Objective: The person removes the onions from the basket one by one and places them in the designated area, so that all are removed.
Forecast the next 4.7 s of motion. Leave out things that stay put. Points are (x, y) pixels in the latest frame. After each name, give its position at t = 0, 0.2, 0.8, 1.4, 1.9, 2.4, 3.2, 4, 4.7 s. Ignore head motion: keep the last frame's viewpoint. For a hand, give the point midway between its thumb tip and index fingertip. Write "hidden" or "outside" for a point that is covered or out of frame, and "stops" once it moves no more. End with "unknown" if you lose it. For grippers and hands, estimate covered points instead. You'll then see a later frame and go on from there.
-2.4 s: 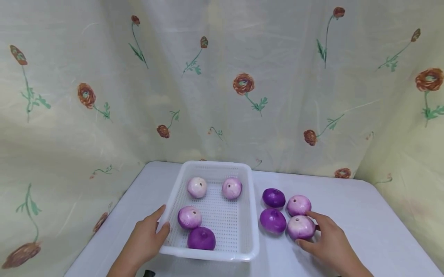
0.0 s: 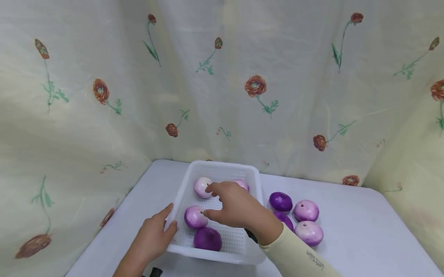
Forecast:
purple onion with pale top: (207, 240) (207, 240) (207, 240) (206, 241) (212, 238) (216, 209) (252, 198) (289, 230) (280, 247)
right hand: (211, 198) (206, 200) (208, 221) (210, 234) (216, 233) (217, 204) (256, 195) (291, 226) (282, 243)

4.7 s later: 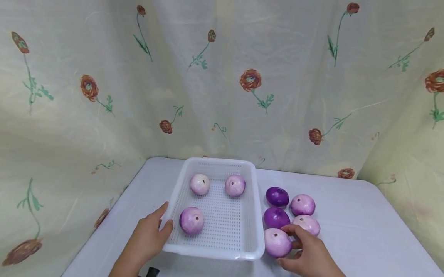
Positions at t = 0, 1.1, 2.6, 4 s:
right hand: (279, 238) (279, 239) (287, 229) (203, 195)

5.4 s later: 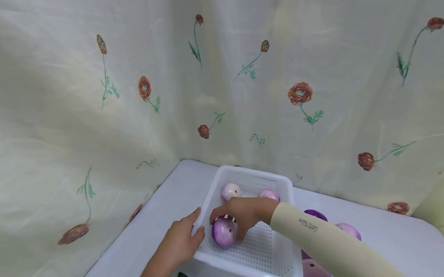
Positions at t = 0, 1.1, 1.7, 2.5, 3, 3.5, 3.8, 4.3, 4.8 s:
pink-purple onion: (225, 232) (237, 227) (313, 248) outside outside outside outside outside outside
right hand: (230, 226) (241, 220) (314, 238) outside outside outside outside outside outside

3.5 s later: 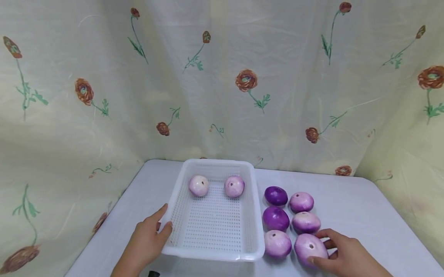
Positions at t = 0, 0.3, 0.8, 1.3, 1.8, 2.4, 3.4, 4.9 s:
right hand: (310, 240) (309, 241) (311, 239) (312, 240) (311, 220) (270, 183) (235, 177) (229, 183)

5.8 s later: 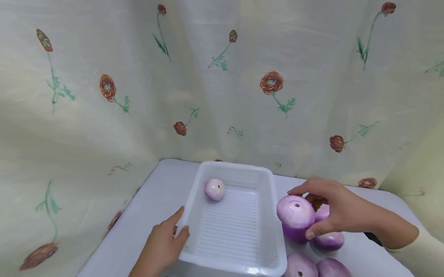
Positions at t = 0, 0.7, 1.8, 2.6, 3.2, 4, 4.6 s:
light pink onion: (296, 212) (329, 274) hidden outside outside stops
right hand: (298, 209) (329, 263) unknown

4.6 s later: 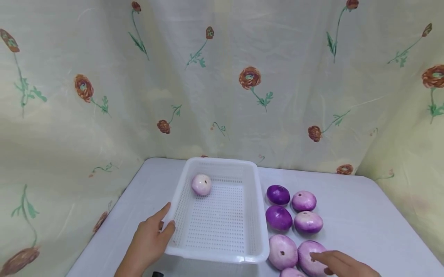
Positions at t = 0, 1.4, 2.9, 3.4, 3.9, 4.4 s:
whitish pink onion: (201, 185) (201, 185) (199, 187) (198, 185) (210, 179) (247, 202)
right hand: (308, 261) (225, 173) (206, 182) (206, 181) (217, 175) (253, 196)

